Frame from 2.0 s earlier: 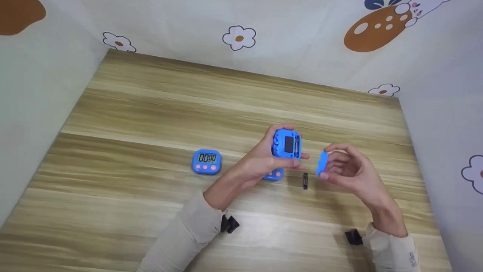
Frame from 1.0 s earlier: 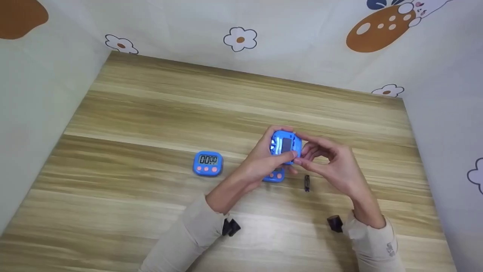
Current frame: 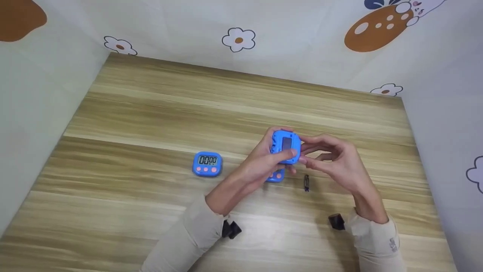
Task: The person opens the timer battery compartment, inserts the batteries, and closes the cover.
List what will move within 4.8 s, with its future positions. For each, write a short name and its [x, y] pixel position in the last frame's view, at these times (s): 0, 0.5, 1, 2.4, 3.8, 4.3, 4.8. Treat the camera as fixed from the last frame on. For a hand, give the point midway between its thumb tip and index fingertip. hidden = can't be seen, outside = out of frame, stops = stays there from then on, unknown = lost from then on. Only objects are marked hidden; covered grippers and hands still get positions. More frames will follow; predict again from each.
blue digital timer: [285, 147] [289, 151] [289, 155] [295, 150] hidden [240, 166] [240, 166]
blue digital timer: [276, 176] [276, 176] [276, 176] [276, 176] [272, 170] [291, 148] [291, 141]
left hand: [291, 141] [293, 147] [289, 157] [290, 152] [267, 172] [284, 148] [288, 132]
right hand: [300, 153] [303, 156] [294, 159] [301, 154] [273, 173] [297, 154] [300, 137]

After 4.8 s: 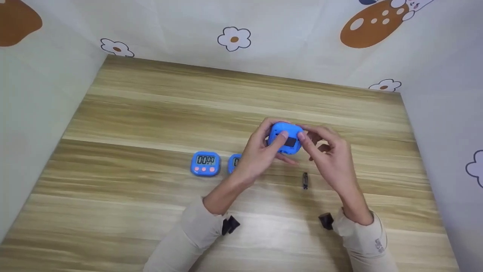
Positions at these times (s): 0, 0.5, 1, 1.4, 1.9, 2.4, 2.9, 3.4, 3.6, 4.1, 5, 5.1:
blue digital timer: [286, 138] [286, 141] [285, 145] [280, 146] [280, 147] [282, 150] [281, 146] [282, 146] [283, 147] [283, 147] [287, 154] [288, 154]
blue battery cover: hidden hidden [295, 140] [318, 162] [322, 182] stops
black AAA battery: [305, 181] [305, 181] [305, 181] [305, 181] [305, 181] [301, 183] [291, 150] [292, 147] [293, 148] [293, 147] [296, 155] [296, 155]
left hand: [284, 129] [291, 134] [293, 137] [284, 141] [284, 147] [285, 153] [288, 150] [292, 148] [293, 149] [292, 149] [293, 156] [294, 156]
right hand: [296, 135] [296, 136] [299, 141] [321, 166] [319, 180] [299, 183] [294, 160] [296, 156] [297, 153] [295, 152] [320, 185] [320, 186]

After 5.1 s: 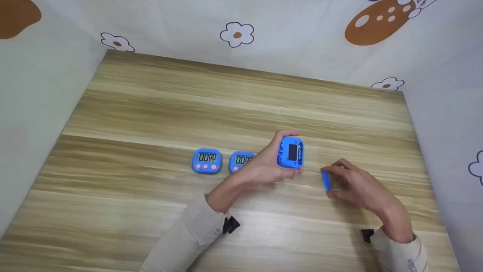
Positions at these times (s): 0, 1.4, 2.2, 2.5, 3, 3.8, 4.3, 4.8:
blue battery cover: [326, 181] [299, 147] hidden hidden hidden hidden hidden hidden
left hand: [297, 155] [294, 139] [292, 149] [294, 157] [291, 157] [292, 160] [291, 159] [296, 154]
right hand: [322, 184] [302, 150] [301, 156] [300, 159] [299, 159] [299, 163] [300, 161] [304, 157]

